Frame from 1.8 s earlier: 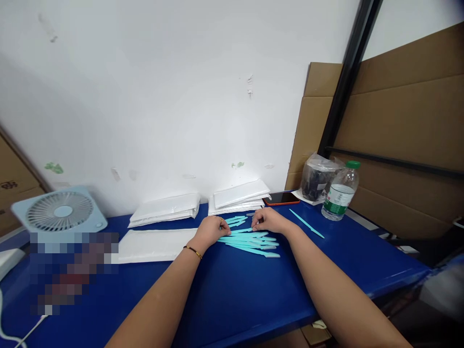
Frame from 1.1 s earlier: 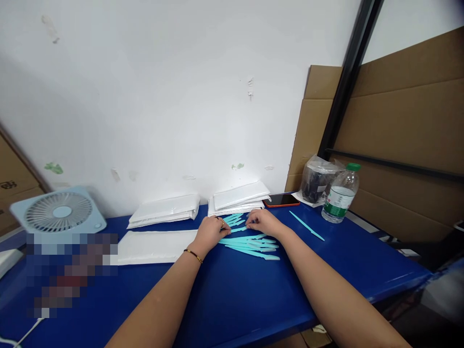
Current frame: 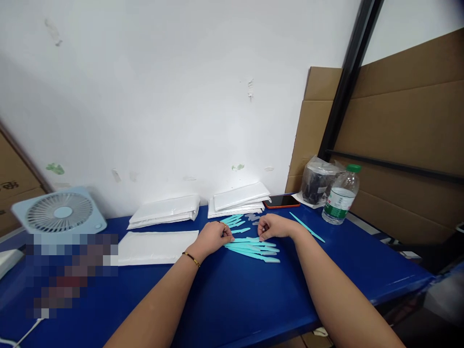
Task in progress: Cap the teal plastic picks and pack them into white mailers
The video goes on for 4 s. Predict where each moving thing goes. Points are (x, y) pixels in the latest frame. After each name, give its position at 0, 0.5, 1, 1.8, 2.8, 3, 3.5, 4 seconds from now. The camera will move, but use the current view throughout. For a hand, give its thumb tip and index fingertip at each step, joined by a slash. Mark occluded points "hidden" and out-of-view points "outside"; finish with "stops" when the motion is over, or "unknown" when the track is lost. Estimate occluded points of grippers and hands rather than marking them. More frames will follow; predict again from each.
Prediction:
teal plastic pick: hidden hidden hidden hidden (251, 255) (251, 255) (256, 255) (241, 233)
left hand: (234, 240)/(231, 240) (234, 240)/(229, 244) (230, 231)/(226, 233) (239, 247)/(234, 246) (235, 249)/(229, 243) (236, 247)/(230, 245) (244, 258)/(239, 250) (232, 240)/(228, 234)
right hand: (261, 242)/(261, 239) (266, 236)/(267, 234) (254, 229)/(255, 229) (269, 250)/(267, 247) (258, 227)/(258, 227) (252, 248)/(254, 243) (258, 229)/(260, 228) (261, 230)/(263, 226)

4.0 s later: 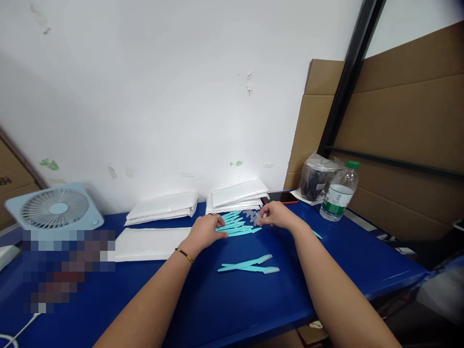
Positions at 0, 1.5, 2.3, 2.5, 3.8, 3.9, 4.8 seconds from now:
left hand: (229, 237)/(225, 231) (238, 241)/(230, 231) (244, 241)/(244, 240) (231, 237)/(234, 236) (226, 230)/(225, 227) (232, 236)/(230, 234) (224, 234)/(223, 235)
right hand: (258, 226)/(261, 223) (261, 227)/(263, 226) (254, 215)/(250, 217) (252, 218)/(250, 219) (251, 216)/(249, 217) (257, 214)/(254, 215) (249, 229)/(247, 228)

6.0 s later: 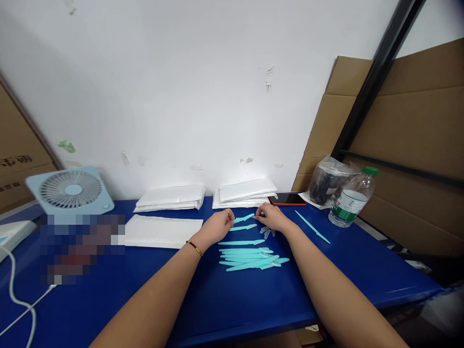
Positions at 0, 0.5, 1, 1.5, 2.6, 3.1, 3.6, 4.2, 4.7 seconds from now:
teal plastic pick: (241, 243) (241, 243) (241, 243) (241, 243) (246, 226) (244, 226) hidden hidden hidden
teal plastic pick: hidden hidden hidden hidden hidden hidden (256, 249) (244, 214) (245, 219)
left hand: (233, 222)/(234, 224) (234, 218)/(234, 227) (231, 217)/(232, 226) (234, 221)/(233, 221) (234, 226)/(233, 226) (235, 226)/(234, 226) (248, 251)/(244, 248) (235, 218)/(234, 219) (235, 221)/(235, 222)
right hand: (257, 217)/(258, 217) (256, 219)/(257, 219) (254, 215)/(254, 215) (252, 219)/(250, 219) (260, 226)/(261, 225) (253, 227)/(253, 226) (284, 244)/(278, 240) (266, 214)/(266, 211) (264, 221)/(263, 219)

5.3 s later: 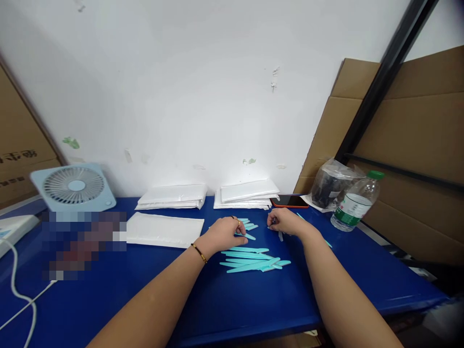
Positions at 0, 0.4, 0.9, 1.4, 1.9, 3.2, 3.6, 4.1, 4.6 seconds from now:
teal plastic pick: (248, 249) (251, 241) (246, 228) (247, 228) (249, 226) hidden hidden hidden hidden
clear plastic cap: hidden (268, 217) (263, 223) (256, 226) (257, 224) hidden hidden hidden hidden
left hand: (245, 240)/(244, 235) (242, 244)/(241, 242) (237, 230)/(240, 230) (238, 230)/(240, 230) (239, 230)/(241, 230) (236, 224)/(234, 225) (236, 225)/(236, 226) (243, 231)/(241, 216) (248, 237)/(245, 228)
right hand: (274, 229)/(270, 227) (271, 220)/(268, 218) (271, 225)/(271, 221) (261, 229)/(263, 227) (262, 228)/(263, 227) (265, 216)/(265, 218) (261, 219)/(260, 221) (279, 221)/(280, 220) (280, 223)/(276, 222)

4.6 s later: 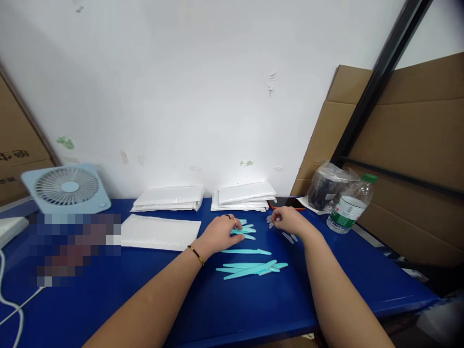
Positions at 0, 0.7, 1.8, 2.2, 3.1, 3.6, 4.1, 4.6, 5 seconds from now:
teal plastic pick: (246, 251) (249, 223) (248, 226) hidden hidden hidden hidden hidden hidden
teal plastic pick: hidden hidden hidden hidden hidden hidden (259, 261) (250, 222) (246, 219)
clear plastic cap: hidden (294, 236) hidden hidden (265, 215) (255, 220) hidden hidden hidden
clear plastic cap: hidden (294, 245) (294, 245) (294, 245) (294, 245) (294, 245) (281, 230) (266, 213) (270, 212)
left hand: (245, 239)/(242, 230) (239, 227)/(240, 228) (239, 227)/(240, 228) (239, 229)/(239, 224) (240, 229)/(240, 229) (239, 227)/(239, 226) (252, 259)/(248, 258) (243, 226)/(240, 227) (239, 222)/(237, 225)
right hand: (277, 225)/(273, 225) (282, 223)/(277, 220) (259, 226)/(255, 226) (291, 235)/(287, 228) (269, 212)/(267, 213) (262, 220)/(261, 220) (285, 240)/(282, 238) (272, 210)/(274, 208) (271, 213)/(271, 210)

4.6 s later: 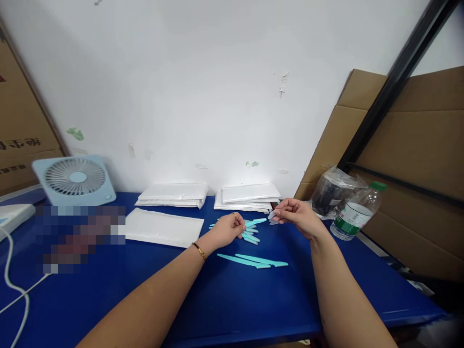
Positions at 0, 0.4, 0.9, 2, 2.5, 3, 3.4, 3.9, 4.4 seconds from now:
teal plastic pick: (262, 260) (262, 260) (262, 260) (261, 227) (246, 217) (248, 219) (247, 218) hidden hidden
teal plastic pick: (244, 261) (244, 261) (244, 261) (244, 261) (244, 261) (244, 261) (244, 261) (252, 262) (250, 223)
clear plastic cap: hidden hidden hidden hidden (268, 215) (260, 219) (257, 218) hidden hidden
left hand: (247, 226)/(244, 227) (243, 222)/(241, 225) (242, 222)/(241, 224) (245, 233)/(247, 236) (232, 212)/(230, 217) (235, 213)/(233, 217) (235, 212)/(234, 217) (249, 268)/(248, 259) (243, 224)/(242, 226)
right hand: (278, 212)/(279, 210) (277, 215)/(276, 212) (275, 216)/(274, 213) (273, 218)/(273, 219) (274, 217)/(273, 213) (268, 220)/(266, 216) (265, 221)/(262, 217) (273, 220)/(272, 220) (273, 213)/(270, 212)

